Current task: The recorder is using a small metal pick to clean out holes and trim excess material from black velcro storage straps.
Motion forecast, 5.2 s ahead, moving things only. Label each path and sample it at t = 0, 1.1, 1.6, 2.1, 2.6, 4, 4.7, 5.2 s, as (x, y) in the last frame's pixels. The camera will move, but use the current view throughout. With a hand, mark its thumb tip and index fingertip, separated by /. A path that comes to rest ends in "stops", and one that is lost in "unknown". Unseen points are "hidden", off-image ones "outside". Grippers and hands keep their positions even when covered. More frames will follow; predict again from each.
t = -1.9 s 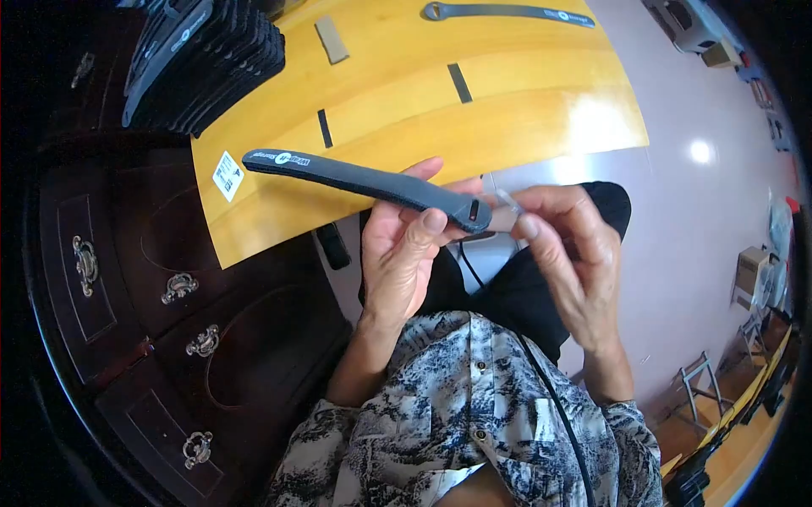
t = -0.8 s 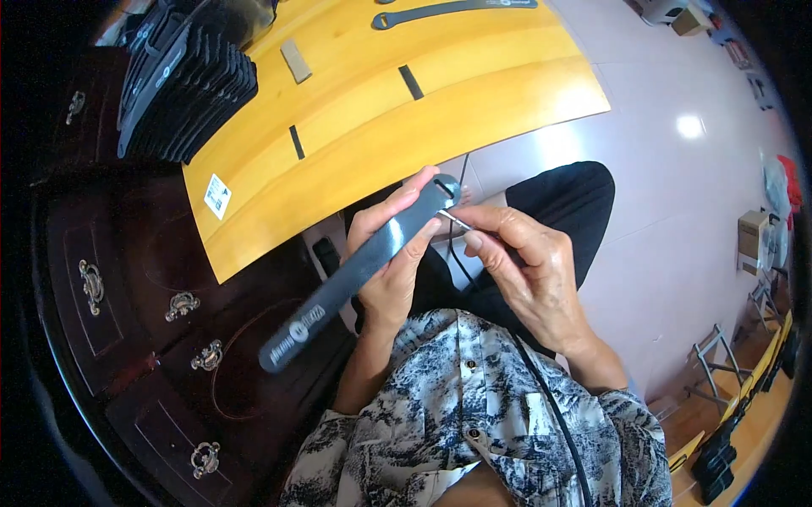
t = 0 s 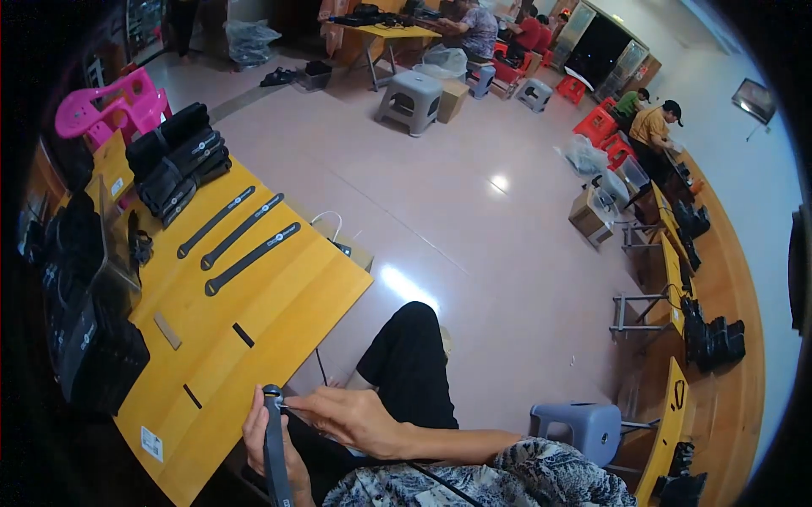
bundle of black velcro straps: (275, 456) (259, 460) (305, 469) (313, 480) (294, 469) (243, 463) (266, 465) (245, 443)
small metal pick with purple handle: (288, 407) (292, 420) (337, 426) (331, 429) (311, 414) hidden (313, 405) (315, 416)
left hand: (280, 416)/(262, 409) (279, 416)/(253, 403) (314, 421)/(292, 406) (318, 431)/(296, 419) (295, 421)/(277, 410) (296, 423)/(279, 409) (309, 414)/(291, 399) (308, 431)/(299, 415)
right hand: (307, 419)/(289, 399) (306, 430)/(293, 415) (345, 429)/(342, 417) (338, 435)/(323, 428) (315, 413)/(309, 409) (326, 420)/(305, 411) (323, 405)/(312, 393) (322, 410)/(302, 405)

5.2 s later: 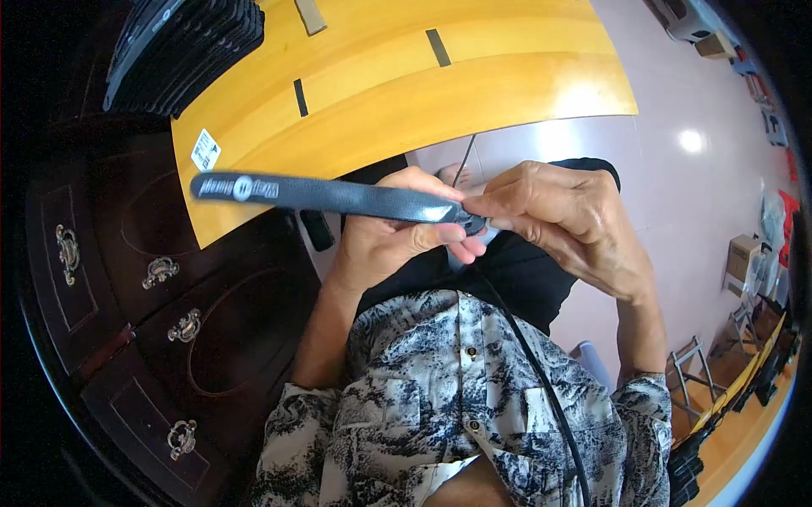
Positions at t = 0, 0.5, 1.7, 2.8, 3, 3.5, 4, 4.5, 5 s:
bundle of black velcro straps: (343, 198) (350, 218) (366, 212) (361, 172) (381, 133) (371, 277) (342, 123) (314, 108) (335, 167)
small metal pick with purple handle: (488, 221) (486, 248) (537, 211) (523, 251) (540, 247) (594, 119) (611, 52) (528, 36) (543, 66)
single black velcro strap: hidden hidden hidden hidden hidden (694, 40) (667, 42) (624, 48) (551, 41)
left hand: (456, 230)/(457, 200) (472, 253)/(460, 223) (491, 277)/(488, 286) (487, 269)/(493, 226) (486, 253)/(492, 248) (462, 393)/(470, 384) (464, 246)/(499, 189) (354, 205)/(453, 201) (385, 201)/(415, 161)
right hand: (505, 218)/(485, 193) (513, 252)/(500, 233) (507, 251)/(502, 249) (471, 270)/(476, 247) (481, 258)/(483, 232) unknown

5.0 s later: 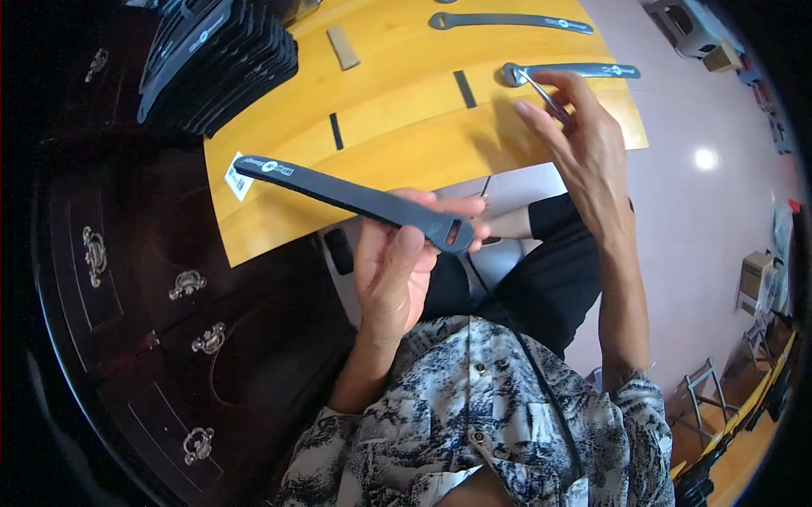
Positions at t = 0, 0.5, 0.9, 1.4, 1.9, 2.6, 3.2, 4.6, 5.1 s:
bundle of black velcro straps: (355, 198) (352, 230) (357, 251) (364, 266) (394, 291) (410, 286) (409, 278) (353, 223) (358, 211)
small metal pick with purple handle: (547, 98) (476, 233) (478, 228) (475, 230) (470, 227) (459, 213) (460, 203) hidden (500, 203)
left hand: (397, 230)/(426, 192) (433, 218)/(425, 190) (445, 222)/(425, 194) (449, 224)/(423, 197) (447, 227)/(426, 204) (441, 209)/(427, 188) (446, 198)/(433, 181) (442, 203)/(427, 178) (442, 178)/(463, 172)
right hand: (523, 107)/(542, 86) (488, 251)/(486, 226) (488, 246)/(483, 221) (487, 245)/(479, 220) (481, 245)/(474, 216) (471, 227)/(455, 214) (474, 212)/(458, 203) (496, 199)/(483, 173) (497, 211)/(493, 182)

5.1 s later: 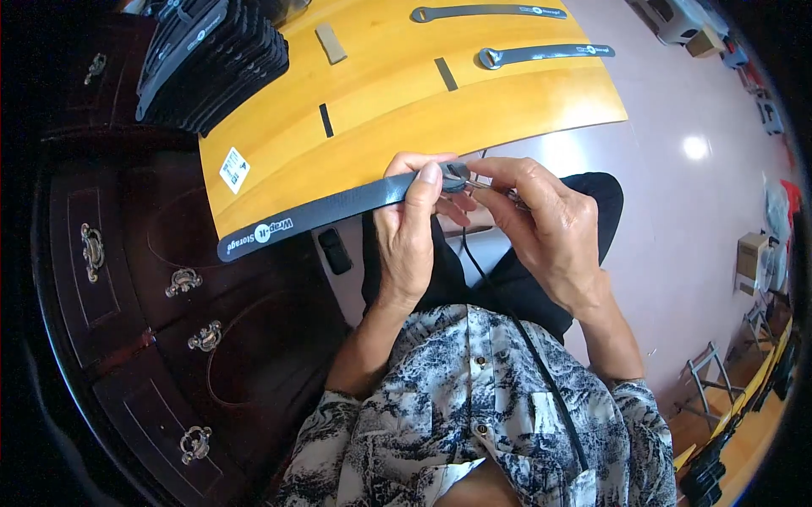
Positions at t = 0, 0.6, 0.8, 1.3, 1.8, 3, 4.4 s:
bundle of black velcro straps: (345, 204) (360, 247) (359, 240) (358, 196) (411, 128) (346, 25) (334, 22)
small metal pick with purple handle: (488, 188) (474, 189) (464, 185) hidden hidden hidden (625, 295)
left hand: (428, 166)/(449, 161) (432, 185)/(449, 169) (449, 199)/(461, 194) (453, 217)/(456, 198) (458, 248)/(478, 246) (330, 92)/(372, 102) (641, 210)/(634, 214)
right hand: (486, 197)/(480, 167) (487, 206)/(481, 172) (493, 203)/(487, 189) (490, 223)/(462, 186) (499, 190)/(480, 153) unknown

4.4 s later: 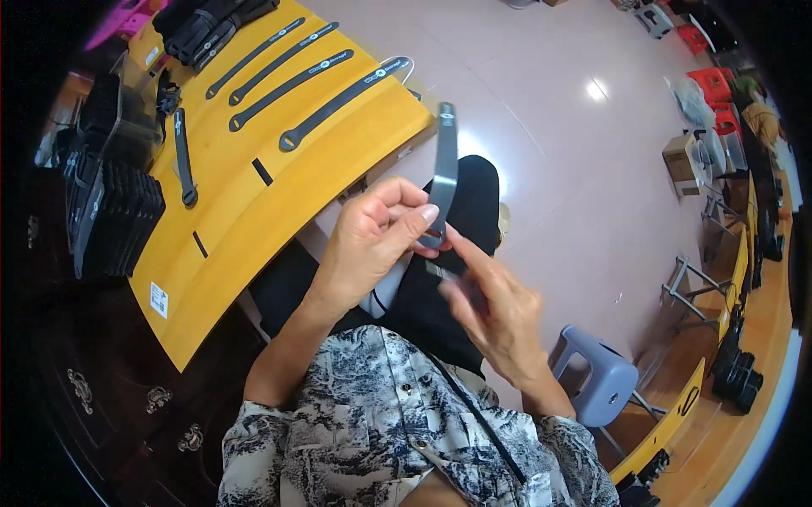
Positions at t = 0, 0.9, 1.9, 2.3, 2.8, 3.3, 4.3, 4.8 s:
small metal pick with purple handle: (457, 281) (309, 170) (303, 129) (300, 126) (300, 121) (305, 121) (297, 129) (293, 127)
single black velcro strap: (445, 175) (268, 245) (249, 213) (246, 208) stops
left hand: (425, 206)/(428, 210) (228, 279)/(230, 281) (198, 264)/(206, 261) (199, 255)/(195, 248) (198, 248)/(194, 241) (201, 246)/(196, 239) (199, 251)/(192, 243) (200, 254)/(198, 249)
right hand: (453, 288)/(457, 242) (294, 209)/(310, 203) (287, 153)/(302, 152) (283, 147)/(302, 149) (285, 145)/(307, 143) (287, 145)/(307, 142) (280, 150)/(301, 146) (281, 148)/(298, 138)

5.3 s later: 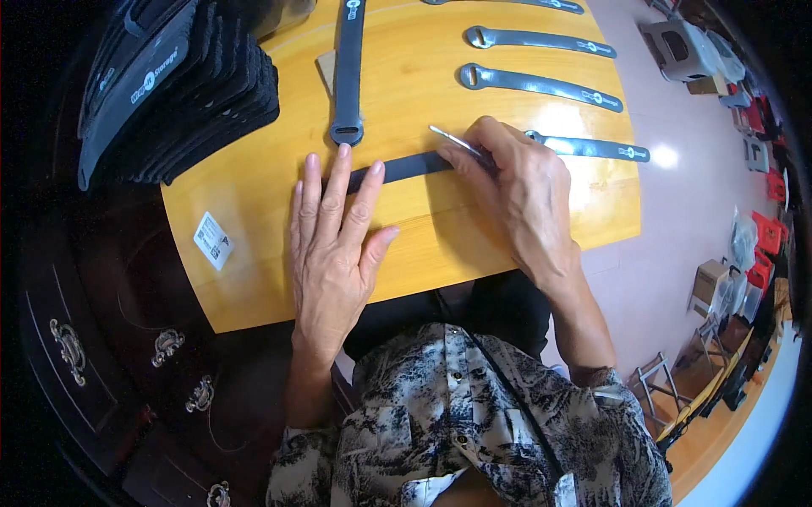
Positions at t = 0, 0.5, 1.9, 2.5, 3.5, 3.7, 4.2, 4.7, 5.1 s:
small metal pick with purple handle: (467, 147) (485, 144) (566, 220) (573, 175) (582, 159) (584, 161) (588, 161) (583, 162) (573, 156)
single black velcro strap: (589, 147) (589, 147) (458, 228) (421, 198) (429, 189) (430, 192) (433, 190) (427, 191) (414, 183)
left hand: (393, 227)/(376, 164) (378, 212)/(366, 164) (370, 243)/(374, 236) (327, 227)/(322, 208) (334, 214)/(317, 199) (334, 216)/(318, 202) (337, 213)/(319, 200) (335, 213)/(319, 201) (321, 222)/(313, 214)
right hand: (458, 152)/(484, 154) (477, 147)/(502, 151) (538, 229)/(556, 221) (543, 188)/(551, 191) (556, 171)/(565, 178) (558, 173)/(566, 177) (560, 174)/(569, 177) (554, 173)/(565, 178) (534, 167)/(547, 175)

